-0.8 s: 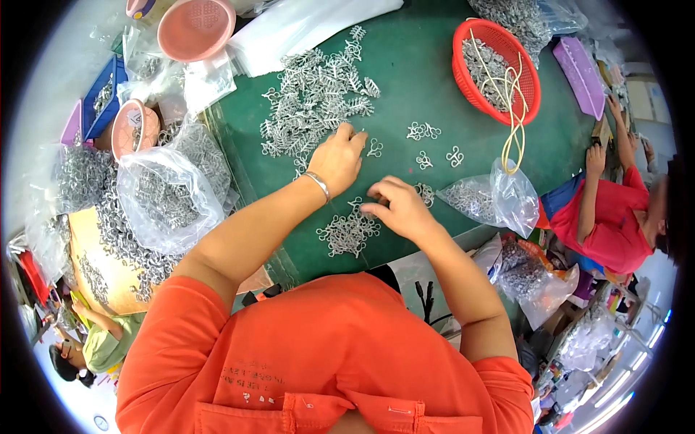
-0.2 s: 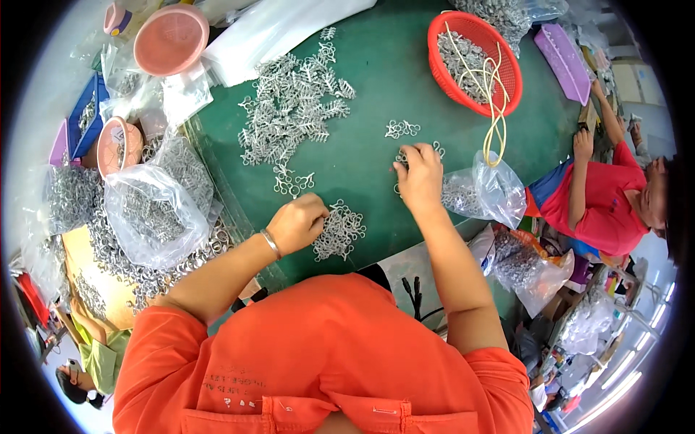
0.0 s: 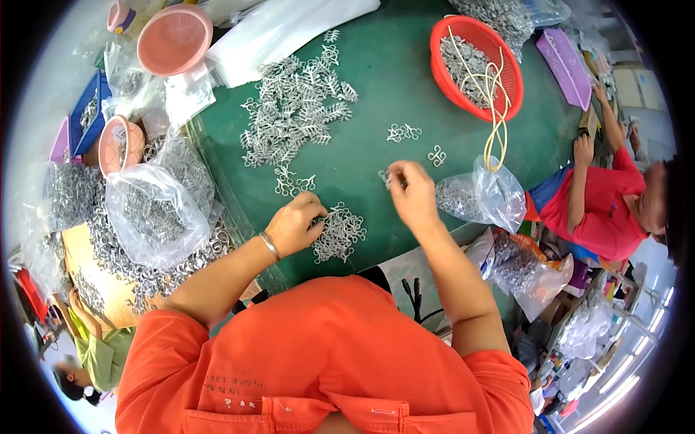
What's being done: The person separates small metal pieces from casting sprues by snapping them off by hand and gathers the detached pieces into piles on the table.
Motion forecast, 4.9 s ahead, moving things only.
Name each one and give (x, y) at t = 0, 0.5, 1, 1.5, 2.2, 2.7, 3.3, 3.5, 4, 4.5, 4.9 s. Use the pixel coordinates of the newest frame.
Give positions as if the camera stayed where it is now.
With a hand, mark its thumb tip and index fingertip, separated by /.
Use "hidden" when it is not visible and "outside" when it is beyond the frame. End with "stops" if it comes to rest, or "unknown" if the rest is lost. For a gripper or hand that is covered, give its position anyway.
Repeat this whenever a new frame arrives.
small silver looped metal sprue: (387, 177) (344, 206) hidden hidden hidden hidden hidden hidden hidden hidden hidden
small silver looped metal sprue: (396, 132) (396, 132) (396, 132) (337, 210) hidden hidden hidden hidden hidden hidden hidden
small silver looped metal sprue: (413, 132) (413, 132) (413, 132) (413, 132) (404, 166) hidden hidden hidden hidden hidden hidden
left hand: (320, 224)/(324, 214) (342, 213)/(341, 203) (337, 208)/(334, 195) (326, 228)/(323, 209) (325, 231)/(328, 210) (323, 233)/(325, 209) (297, 206)/(290, 188) (299, 201)/(289, 177) (299, 201)/(290, 185) (312, 238)/(313, 228) (321, 237)/(321, 227)
right hand: (393, 174)/(394, 168) (351, 207)/(349, 200) (353, 199)/(356, 193) (343, 212)/(350, 200) (405, 167)/(409, 157) (405, 207)/(414, 182) (405, 146)/(410, 130) (321, 190)/(317, 176) (313, 197)/(313, 187) (403, 178)/(400, 175) (307, 182)/(304, 166)

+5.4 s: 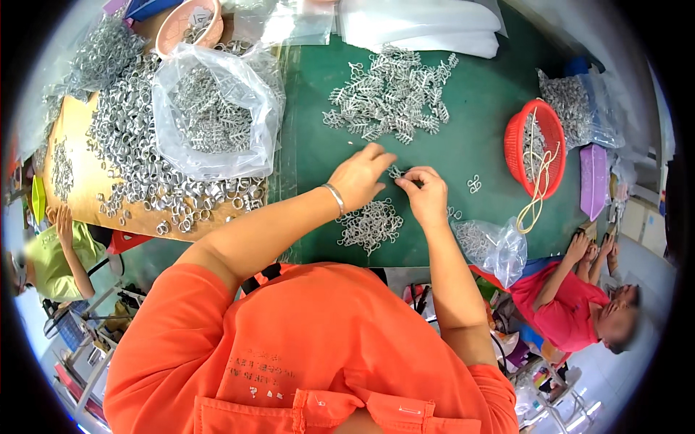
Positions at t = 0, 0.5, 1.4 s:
left hand: (383, 177)/(393, 159) (360, 220)/(355, 216) (355, 140)/(356, 121)
right hand: (402, 178)/(407, 179) (400, 197)/(409, 190) (398, 159)/(401, 147)

